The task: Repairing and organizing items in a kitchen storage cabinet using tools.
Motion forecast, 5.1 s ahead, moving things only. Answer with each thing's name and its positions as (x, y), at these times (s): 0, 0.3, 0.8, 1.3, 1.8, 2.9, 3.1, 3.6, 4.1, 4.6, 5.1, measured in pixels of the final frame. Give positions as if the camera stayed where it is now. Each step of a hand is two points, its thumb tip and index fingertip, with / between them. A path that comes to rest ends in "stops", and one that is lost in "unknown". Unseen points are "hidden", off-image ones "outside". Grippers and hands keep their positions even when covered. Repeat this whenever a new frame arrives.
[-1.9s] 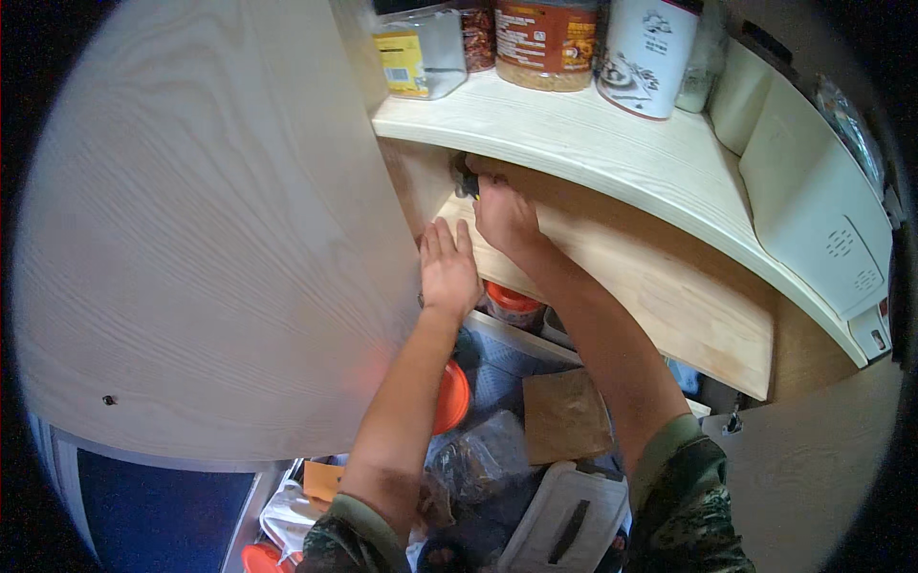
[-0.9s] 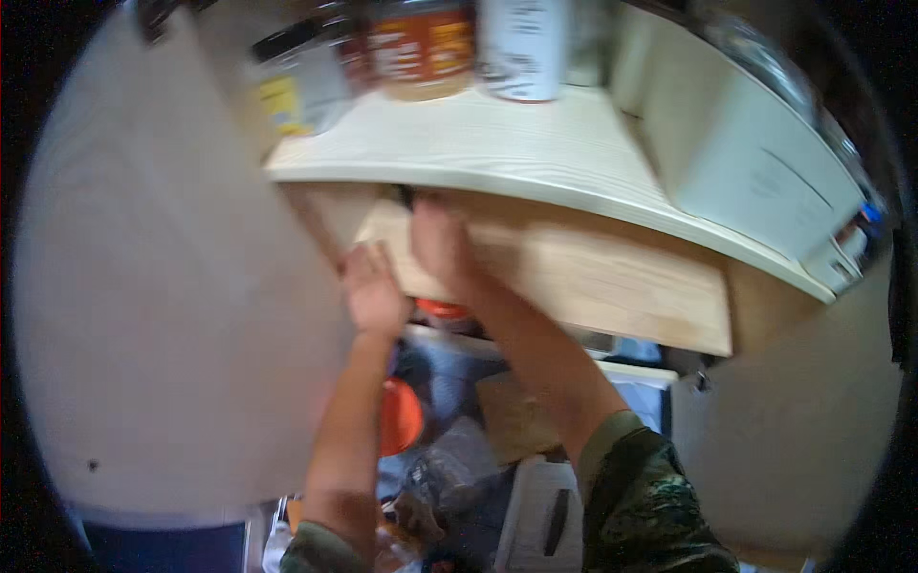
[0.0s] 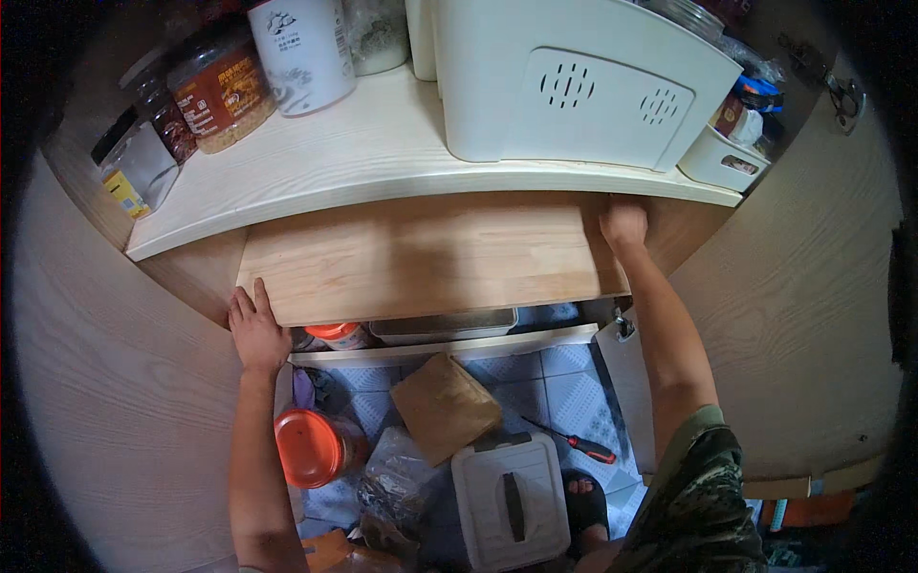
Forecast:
claw hammer with black and yellow handle: (477, 322) (553, 353) (569, 315) (574, 313) (581, 317) (581, 315) (578, 319) (549, 367) (298, 277) (240, 288) (312, 296)
right hand: (605, 206)/(614, 202) (560, 363)/(559, 358) (577, 305)/(565, 308) (579, 292)/(567, 289) (589, 298)/(575, 297) (587, 298)/(572, 293) (589, 306)/(565, 299) (554, 357)/(541, 359) (321, 293)/(310, 261) (256, 299)/(251, 271) (328, 319)/(322, 285)

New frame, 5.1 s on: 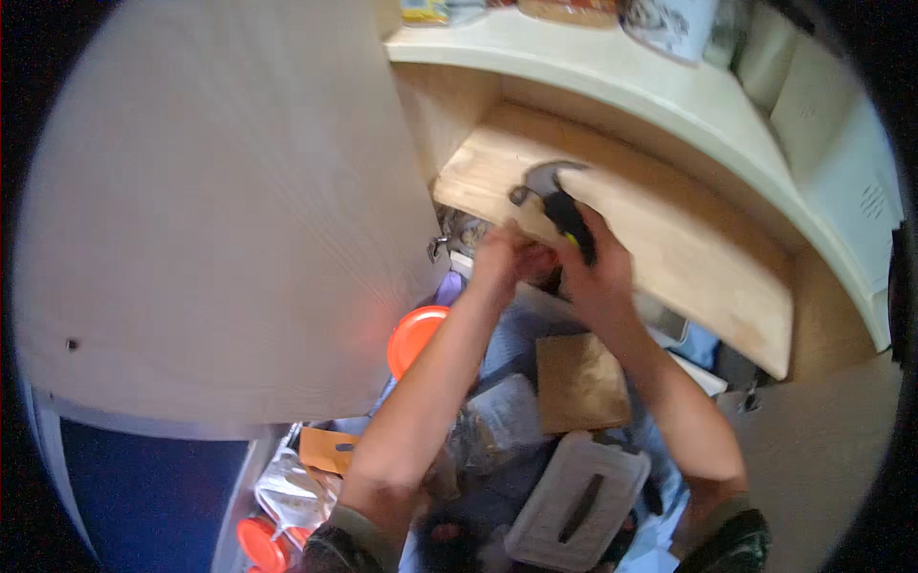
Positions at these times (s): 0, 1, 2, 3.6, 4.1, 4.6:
claw hammer with black and yellow handle: (562, 212) (536, 360) (494, 286) (664, 401) (675, 429) (665, 414)
left hand: (509, 217)/(527, 220) (432, 243)/(422, 211) (430, 241)/(415, 224) unknown
right hand: (569, 243)/(577, 209) (540, 372)/(543, 373) (496, 282)/(479, 288) (672, 417)/(669, 408) (689, 437)/(675, 434) (661, 444)/(674, 425)

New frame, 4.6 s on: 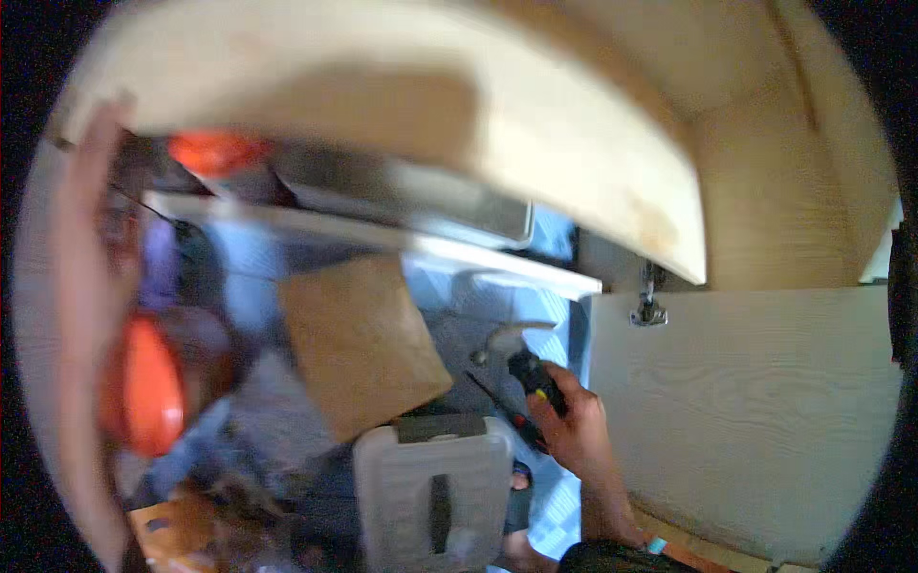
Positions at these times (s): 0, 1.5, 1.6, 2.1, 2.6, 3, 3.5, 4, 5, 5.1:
claw hammer with black and yellow handle: (529, 371) (570, 383) (556, 379) (553, 427) stops
white plastic lid with dark handle: (438, 509) (438, 509) (438, 509) (438, 509) (438, 509) (438, 509) (438, 509) (438, 509) (520, 478) (523, 481)
dark translucent storage box: (438, 458) (438, 458) (438, 458) (438, 458) (438, 458) (438, 458) (438, 458) (438, 458) (503, 544) (504, 555)
left hand: (132, 191)/(134, 88) (327, 345)/(330, 328) (332, 331)/(337, 314) (309, 197)/(311, 194) (333, 195)/(339, 203) (336, 192)/(341, 199) (335, 197)/(342, 204) (334, 254)/(334, 267) (421, 482)/(420, 475) (421, 477)/(421, 467)
right hand: (534, 401)/(545, 366) (529, 350)/(522, 343) (531, 359)/(526, 354) (434, 200)/(469, 156) (388, 182)/(423, 148) (380, 177)/(405, 139) (363, 194)/(388, 144) (429, 240)/(459, 186) (590, 373)/(585, 358) (605, 373)/(608, 349)

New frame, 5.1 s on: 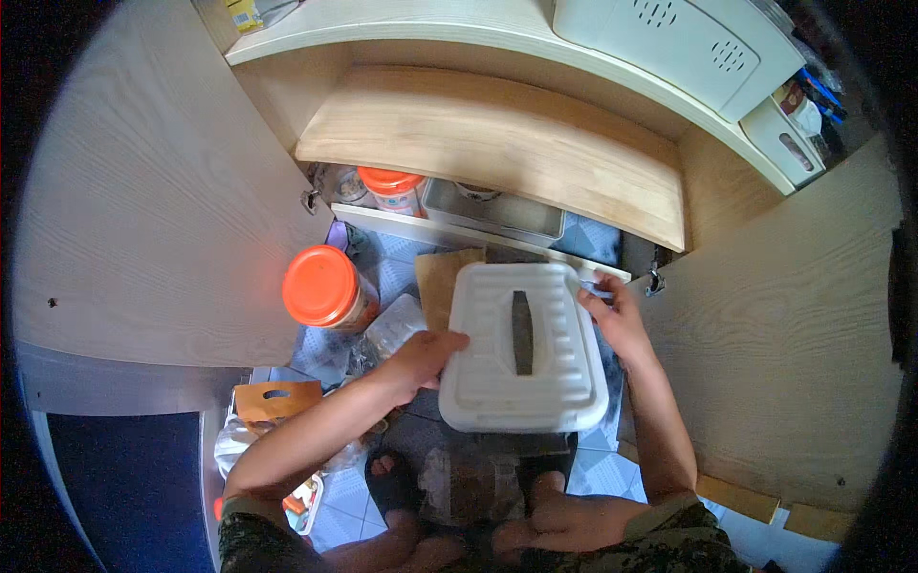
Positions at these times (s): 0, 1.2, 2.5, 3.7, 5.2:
white plastic lid with dark handle: (522, 342) (559, 281) (441, 426) stops
dark translucent storage box: (514, 427) (438, 382) (350, 347) (333, 327) (350, 338)
stack of plastic packets with steel scourer: hidden (429, 380) (348, 359) (318, 357) (329, 336)
left hand: (467, 341)/(472, 354) (387, 363)/(375, 383) (273, 355)/(287, 377) (253, 369)/(274, 377) (276, 358)/(291, 358)
right hand: (584, 294)/(592, 285) (654, 280)/(657, 272) (456, 329)/(460, 313) (352, 369)/(325, 358) (371, 401)/(340, 372)

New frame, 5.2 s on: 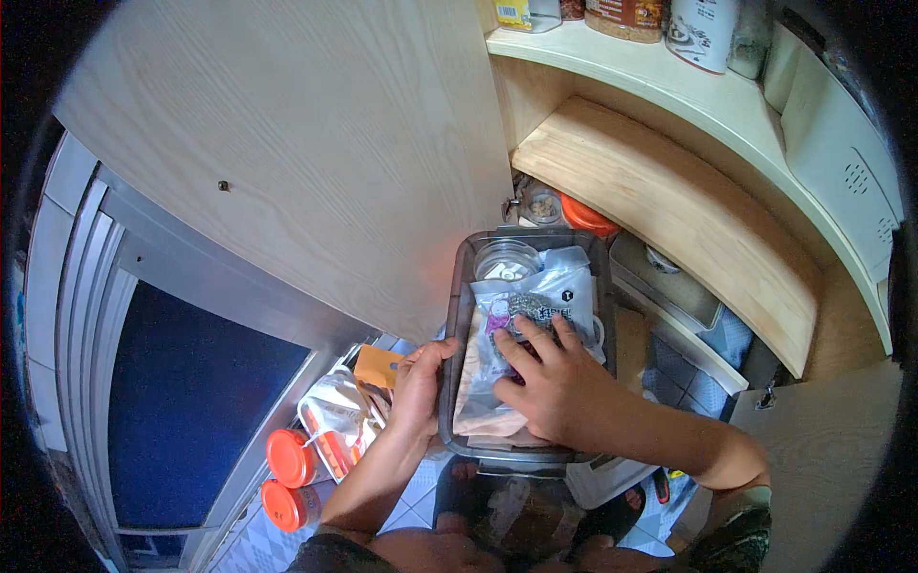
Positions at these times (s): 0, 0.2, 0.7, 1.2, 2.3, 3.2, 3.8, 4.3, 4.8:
dark translucent storage box: (528, 351) (534, 351) (536, 351) (531, 346) (531, 344) (579, 339) (511, 330) (565, 352) (496, 315)
brown paper pouch: (630, 345) (630, 345) (630, 345) (630, 345) (630, 345) (630, 345) (630, 345) (661, 348) (660, 345)
stack of plastic packets with steel scourer: (519, 344) (523, 346) (508, 325) (525, 346) (494, 343) (563, 349) (442, 339) (524, 364) (431, 325)
left hand: (450, 341)/(465, 346) (455, 344)/(469, 350) (450, 337)/(469, 347) (441, 331)/(460, 337) (426, 331)/(442, 340) (448, 334)/(459, 351) (345, 300)/(367, 306) (416, 324)/(427, 315) (334, 298)/(360, 302)
right hand: (529, 416)/(518, 381) (523, 397)/(520, 370) (545, 345)/(526, 316) (528, 398)/(507, 373) (535, 356)/(531, 335) (530, 427)/(524, 340) (630, 376)/(645, 369) (620, 351)/(618, 348) (616, 354)/(608, 354)

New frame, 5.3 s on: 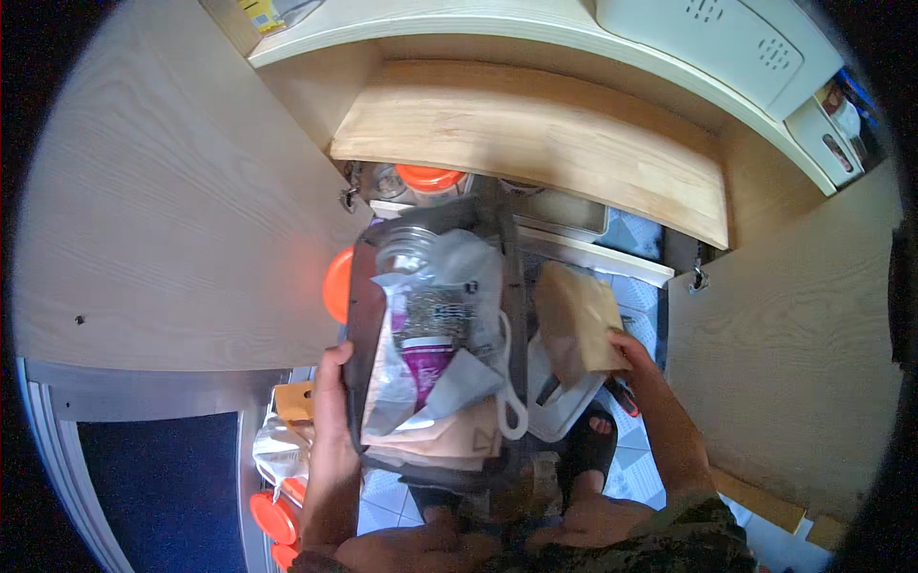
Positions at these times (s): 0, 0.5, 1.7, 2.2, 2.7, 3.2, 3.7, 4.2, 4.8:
white plastic lid with dark handle: (556, 395) (556, 395) (608, 358) (699, 272) (724, 254) (701, 249) (642, 261) (552, 400) (535, 423)
dark translucent storage box: (438, 337) (530, 359) (537, 353) (572, 362) stops
brown paper pouch: (579, 321) (589, 318) (535, 341) (564, 352) (569, 361) (538, 388) (515, 422) (480, 400) hidden
stack of plastic packets with steel scourer: (432, 358) (525, 346) (518, 419) (533, 414) (533, 414) hidden hidden hidden hidden
left hand: (341, 347)/(364, 335) (497, 337)/(504, 354) (493, 364)/(486, 374) (516, 368)/(493, 373) (593, 358)/(603, 316) (572, 381)/(573, 357) (549, 421)/(550, 393) (510, 472)/(518, 451) (468, 468)/(452, 459)
right hand: (606, 335)/(589, 332) (631, 325)/(633, 302) (598, 333)/(608, 317) (731, 270)/(744, 240) (744, 265)/(756, 238) (715, 273)/(723, 240) (659, 285)/(661, 244) (573, 342)/(558, 327) (552, 366)/(547, 348)

